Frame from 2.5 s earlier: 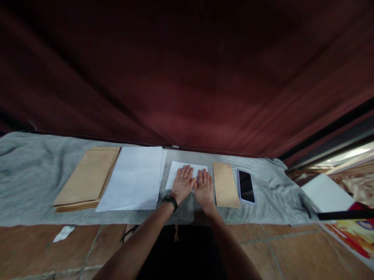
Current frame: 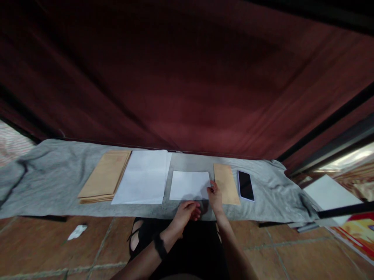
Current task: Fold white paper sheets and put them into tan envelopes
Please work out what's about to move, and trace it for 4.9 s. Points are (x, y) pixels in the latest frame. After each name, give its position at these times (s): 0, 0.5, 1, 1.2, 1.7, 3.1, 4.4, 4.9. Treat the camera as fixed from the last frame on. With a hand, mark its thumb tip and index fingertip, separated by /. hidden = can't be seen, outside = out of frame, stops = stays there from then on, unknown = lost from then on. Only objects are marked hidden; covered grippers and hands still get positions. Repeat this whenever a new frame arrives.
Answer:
left hand: (196, 202)/(198, 204) (190, 189)/(192, 179) (186, 184)/(182, 174) (189, 187)/(188, 176) (193, 196)/(193, 184) (192, 185)/(190, 174) (184, 186)/(189, 180) (197, 185)/(200, 177)
right hand: (209, 188)/(210, 182) (191, 184)/(190, 177) (195, 184)/(198, 175) (196, 184)/(198, 175) (196, 185)/(198, 175) (200, 192)/(203, 182) (199, 210)/(191, 205) (198, 212)/(192, 204)

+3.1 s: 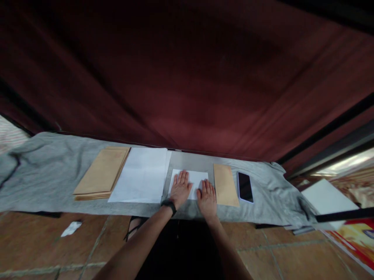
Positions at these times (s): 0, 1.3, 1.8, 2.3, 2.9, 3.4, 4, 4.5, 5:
left hand: (191, 185)/(189, 173) (184, 185)/(188, 180) (197, 184)/(200, 177) (187, 183)/(190, 176) (175, 213)/(184, 198) (174, 199)/(183, 189) (180, 188)/(176, 175) (180, 186)/(178, 175) (177, 187)/(179, 183)
right hand: (199, 192)/(203, 182) (198, 210)/(190, 205) (197, 212)/(191, 204) (198, 211)/(192, 203) (203, 214)/(198, 199) (208, 199)/(202, 192) (205, 188)/(203, 187) (204, 187)/(204, 182) (206, 189)/(204, 186)

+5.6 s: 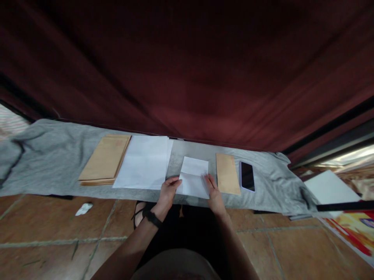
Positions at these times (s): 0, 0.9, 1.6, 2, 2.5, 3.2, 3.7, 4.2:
white paper sheet: (194, 177) (199, 177) (208, 135) (193, 172) stops
left hand: (183, 181)/(180, 180) (197, 185)/(191, 188) (191, 144)/(186, 146) (182, 202)/(190, 202) (183, 202)/(189, 198) (199, 164)/(201, 157) (195, 164)/(197, 157) (184, 204)/(194, 189)
right hand: (208, 191)/(205, 177) (203, 174)/(209, 166) (219, 167)/(221, 161) (224, 177)/(213, 178) (212, 190)/(211, 182) (212, 192)/(209, 186) (214, 200)/(210, 189) (214, 203)/(204, 192)

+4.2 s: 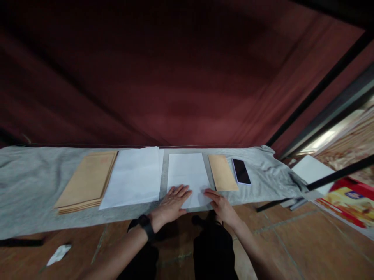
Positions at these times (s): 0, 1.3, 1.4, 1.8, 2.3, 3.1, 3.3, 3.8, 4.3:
white paper sheet: (188, 178) (188, 181) (188, 183) (189, 172) (187, 170) (189, 171) (188, 165) (188, 169) (187, 168)
left hand: (184, 212)/(192, 194) (164, 198)/(176, 194) (162, 197)/(176, 194) (173, 179)/(171, 184) (171, 173)/(169, 177) (174, 174)/(173, 176) (173, 173)/(173, 172) (171, 182)/(172, 186) (172, 169)/(170, 172)
right hand: (214, 203)/(203, 194) (208, 194)/(201, 191) (208, 194)/(202, 191) (206, 179)/(205, 182) (204, 172)/(206, 175) (205, 176)/(205, 176) (206, 176)/(205, 175) (205, 181)/(205, 186) (205, 173)/(206, 177)

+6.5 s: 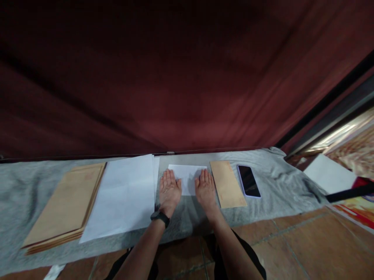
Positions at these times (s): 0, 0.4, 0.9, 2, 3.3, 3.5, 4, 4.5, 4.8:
white paper sheet: (188, 180) (187, 180) (187, 180) (185, 180) (189, 187) stops
left hand: (178, 180)/(171, 171) (178, 183)/(179, 171) (177, 183)/(173, 172) (174, 183)/(169, 172) (189, 189)/(191, 179) (198, 200)/(199, 188) (194, 198)/(196, 185) (179, 185)/(176, 174) (187, 185)/(186, 173)
right hand: (197, 180)/(201, 170) (182, 180)/(183, 172) (194, 176)/(198, 167) (196, 174)/(198, 166) unknown

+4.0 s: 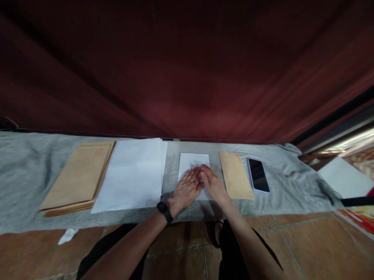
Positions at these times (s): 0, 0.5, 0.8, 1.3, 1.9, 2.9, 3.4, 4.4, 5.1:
white paper sheet: (194, 175) (194, 176) (194, 175) (196, 176) (194, 176) (195, 172) (194, 170) (195, 167) (195, 166)
left hand: (201, 185)/(204, 173) (186, 171)/(184, 160) (195, 172)/(194, 160) (190, 174)/(188, 161) (197, 204)/(199, 189) (182, 187)/(182, 188) (180, 175)/(179, 181) (183, 170)/(181, 174) (182, 167)/(180, 171)
right hand: (204, 174)/(201, 168) (200, 177)/(203, 166) (202, 173)/(204, 163) (200, 168)/(202, 159) (205, 183)/(201, 173) (212, 187)/(210, 192) (210, 178)/(210, 183) (209, 168)/(211, 173) (208, 164)/(210, 164)

